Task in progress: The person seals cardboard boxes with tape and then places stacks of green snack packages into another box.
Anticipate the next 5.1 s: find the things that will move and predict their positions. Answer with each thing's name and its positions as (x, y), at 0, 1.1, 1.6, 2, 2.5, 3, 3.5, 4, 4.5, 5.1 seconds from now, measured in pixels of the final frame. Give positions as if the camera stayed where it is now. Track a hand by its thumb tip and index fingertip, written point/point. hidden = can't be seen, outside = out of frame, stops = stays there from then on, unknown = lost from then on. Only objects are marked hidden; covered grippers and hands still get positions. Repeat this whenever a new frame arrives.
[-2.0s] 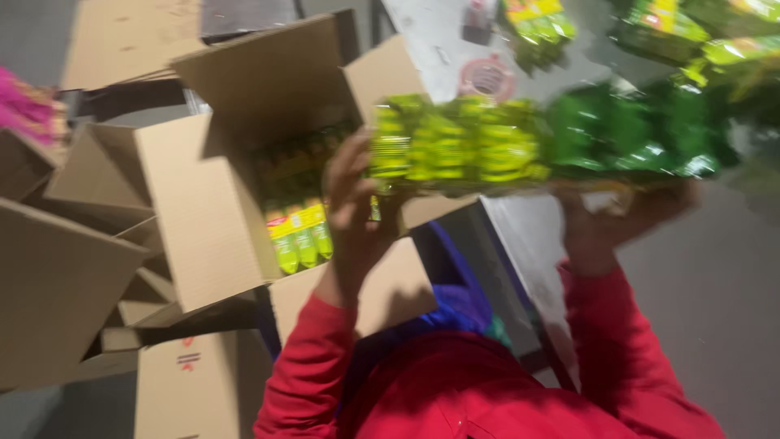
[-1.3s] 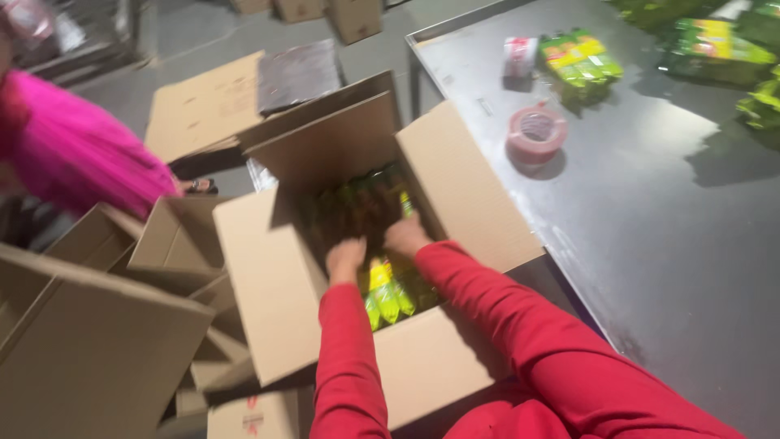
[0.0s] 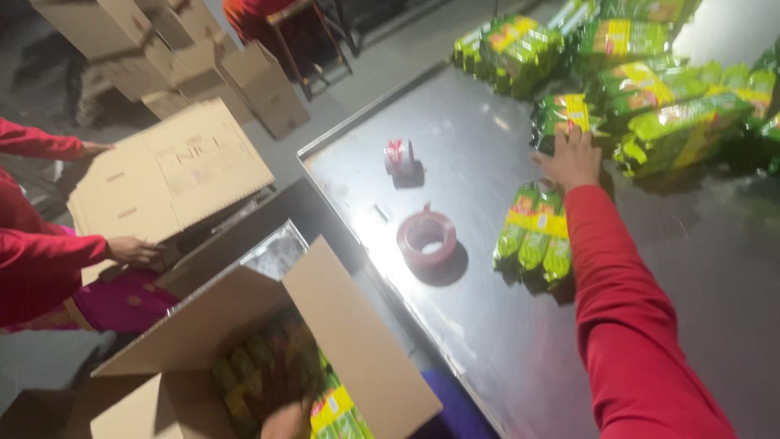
green snack pack bundle: (244, 376) (238, 424) (238, 424) (238, 424) (238, 424) (238, 424) (238, 424) (238, 424) (238, 424) hidden
green snack pack bundle: (536, 232) (578, 421) outside outside stops
green snack pack bundle: (563, 122) (681, 435) (310, 400) outside stops
green snack pack bundle: hidden (617, 181) (617, 181) (617, 181) (617, 181) (535, 250) (503, 369) (529, 413) (570, 420) (232, 409)
green snack pack bundle: hidden (713, 211) (727, 202) (737, 195) (748, 187) (604, 222) (648, 394) outside outside (373, 362)
left hand: (313, 381)/(293, 347) outside/(536, 429) outside outside outside outside outside/(567, 405) outside outside outside
right hand: (532, 157)/(561, 130) outside/(752, 431) outside outside/(358, 416) (664, 215)/(707, 174) (604, 258)/(608, 220) outside/(664, 379) outside outside/(723, 430) outside/(420, 435)

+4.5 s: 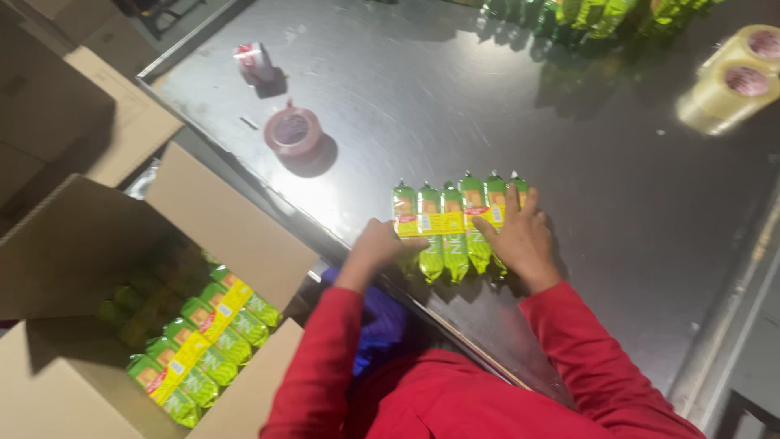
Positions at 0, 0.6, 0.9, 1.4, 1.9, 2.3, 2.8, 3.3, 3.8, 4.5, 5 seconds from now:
green snack pack bundle: (430, 229) (101, 275) (111, 325) (114, 321) (117, 329) stops
green snack pack bundle: (497, 219) (222, 177) (156, 275) (175, 273) stops
green snack pack bundle: hidden hidden hidden hidden (434, 81) (433, 83) (433, 172) (453, 233) (417, 237) (155, 399) (171, 390)
green snack pack bundle: hidden hidden hidden hidden hidden (459, 182) (521, 214) (561, 204) (489, 200) (219, 330) (232, 321)
green snack pack bundle: hidden hidden hidden hidden (526, 99) (526, 99) (526, 99) (526, 99) (526, 99) (516, 98) (509, 96)
green snack pack bundle: hidden hidden hidden hidden (575, 77) (575, 77) (575, 77) (575, 77) (575, 77) (558, 74) (547, 73)
left hand: (426, 247)/(405, 242) (131, 325)/(16, 352) (112, 351)/(37, 346) (173, 328)/(158, 301) (380, 196)/(368, 157) (400, 117)/(397, 77) (444, 229)/(440, 198) (424, 251)/(455, 240) (408, 260)/(383, 223) (181, 432)/(127, 431) (257, 350)/(209, 324)
right hand: (472, 221)/(512, 184) (212, 258)/(249, 182) (170, 293)/(151, 251) (205, 344)/(178, 303) (427, 110)/(452, 53) (485, 178)/(471, 153) (555, 211)/(565, 188) (598, 189)/(594, 173) (478, 215)/(506, 178) (255, 329)/(236, 309) (517, 111)/(561, 68)

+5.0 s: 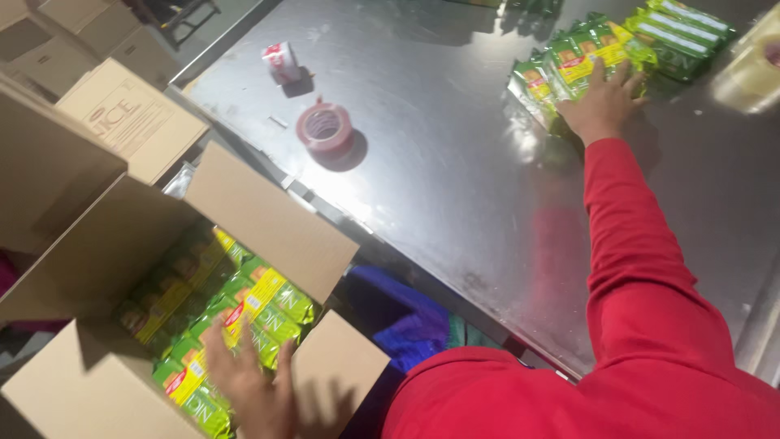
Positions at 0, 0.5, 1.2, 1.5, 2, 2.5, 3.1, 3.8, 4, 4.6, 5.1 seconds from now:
cardboard box of snack packs: (201, 311) (201, 311) (201, 311) (201, 311) (201, 311) (207, 347) (173, 325) (173, 316) (157, 342) (196, 327) (185, 319)
red tape roll: (324, 130) (324, 130) (324, 130) (324, 130) (324, 130) (324, 130) (324, 130) (324, 130) (324, 130) (324, 130) (195, 282)
green snack pack bundle: (545, 91) (477, 229) (436, 226) (370, 201) (100, 338) (130, 345) (130, 345) hidden hidden hidden hidden
green snack pack bundle: (589, 67) (575, 107) (502, 191) (471, 151) (114, 293) (148, 303) (148, 303) (148, 303) (148, 303) hidden hidden
left hand: (291, 344)/(246, 317) (451, 265)/(482, 234) (441, 246)/(399, 203) (375, 250)/(343, 212) (101, 373)/(36, 349) outside (258, 424)/(255, 417) (148, 313)/(127, 292) (144, 317)/(121, 295) (148, 261)/(133, 262) (150, 240)/(135, 240)
right hand: (555, 106)/(604, 62) (507, 156)/(521, 125) (497, 186)/(531, 149) (463, 178)/(530, 114) (178, 275)/(165, 231) (77, 314)/(76, 290) (152, 329)/(135, 301) (240, 215)/(235, 164) (240, 297)/(221, 248) (249, 196)/(252, 160) (205, 305)/(204, 275)

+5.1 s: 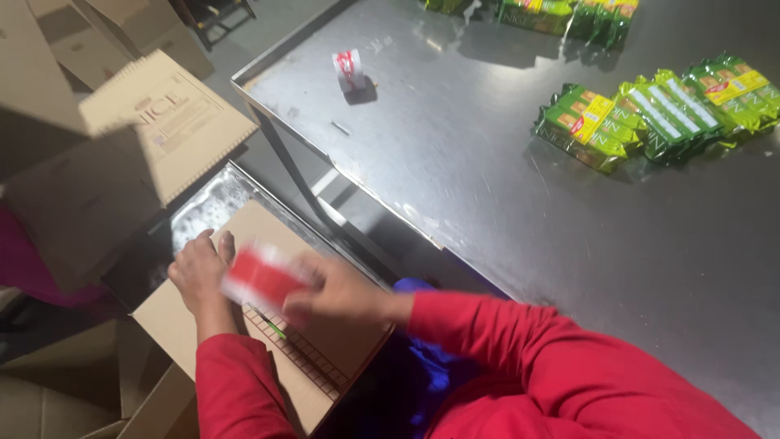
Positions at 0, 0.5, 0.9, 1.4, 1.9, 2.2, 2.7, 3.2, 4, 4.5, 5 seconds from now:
cardboard box of snack packs: (268, 317) (255, 329) (255, 329) (255, 329) (255, 329) (255, 329) (255, 329) (248, 323) (258, 307) (252, 294) (280, 312)
red tape roll: (266, 280) (289, 301) (294, 308) (301, 308) (310, 315) (310, 311) (309, 312) (309, 324) (300, 308) (263, 300) (218, 264)
left hand: (226, 235)/(209, 234) (240, 270)/(262, 289) (261, 280)/(248, 280) (204, 305)/(208, 293) (258, 329)/(263, 327) (154, 368)/(154, 354) (213, 347)/(197, 332) (273, 308)/(269, 307) (237, 275)/(243, 277) (208, 238)/(206, 235) (189, 244)/(190, 237)
right hand: (293, 306)/(289, 275) (307, 344)/(298, 318) (316, 344)/(301, 321) (345, 336)/(302, 319) (342, 353)/(304, 333) (338, 350)/(309, 331) (342, 345)/(308, 333) (333, 351)/(301, 334) (285, 305)/(281, 304) (259, 342)/(255, 311) (182, 295)/(181, 258)

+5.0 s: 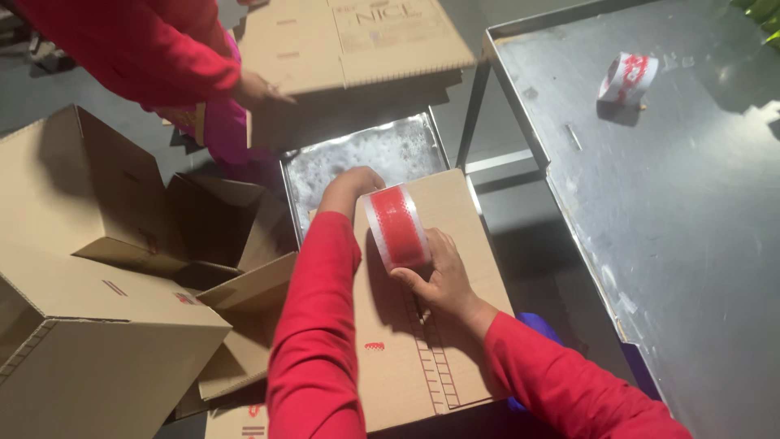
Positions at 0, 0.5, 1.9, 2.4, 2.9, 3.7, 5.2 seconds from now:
cardboard box of snack packs: (414, 299) (421, 301) (426, 324) (426, 324) (426, 324) (426, 324) (349, 114)
red tape roll: (396, 228) (401, 214) (445, 397) (459, 406) (461, 418) (488, 407) (654, 249)
left hand: (379, 191)/(381, 183) (352, 184)/(343, 174) outside (442, 406)/(432, 413) (461, 428)/(457, 422) outside (326, 209)/(325, 170)
right hand: (394, 275)/(407, 236) (402, 275)/(408, 245) outside outside outside outside (407, 179)/(386, 156)

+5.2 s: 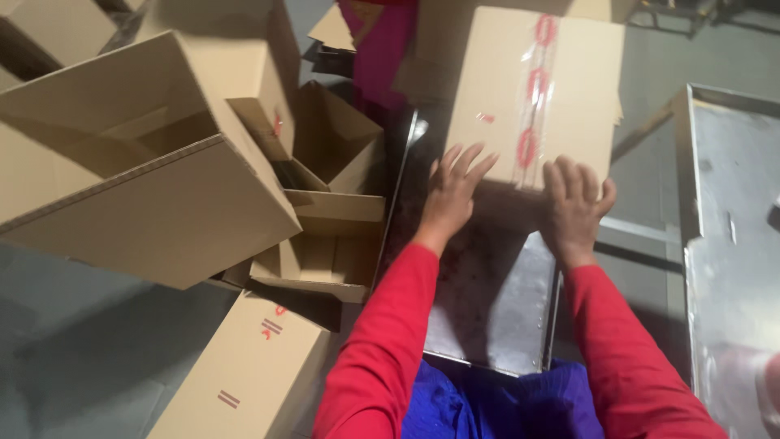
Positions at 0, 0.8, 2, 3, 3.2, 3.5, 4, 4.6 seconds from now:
empty cardboard box: (134, 165) (348, 230) (521, 264) (488, 317) (488, 272) (582, 346) (621, 382) (621, 382)
red tape roll: (758, 388) (758, 388) (758, 388) (758, 388) outside outside stops
left hand: (465, 190)/(495, 155) (353, 421)/(363, 426) (408, 308)/(405, 283) outside/(512, 422) (467, 428)/(494, 399) outside outside outside
right hand: (553, 199)/(550, 168) (589, 156)/(590, 126) (652, 366)/(663, 324) outside outside outside outside outside

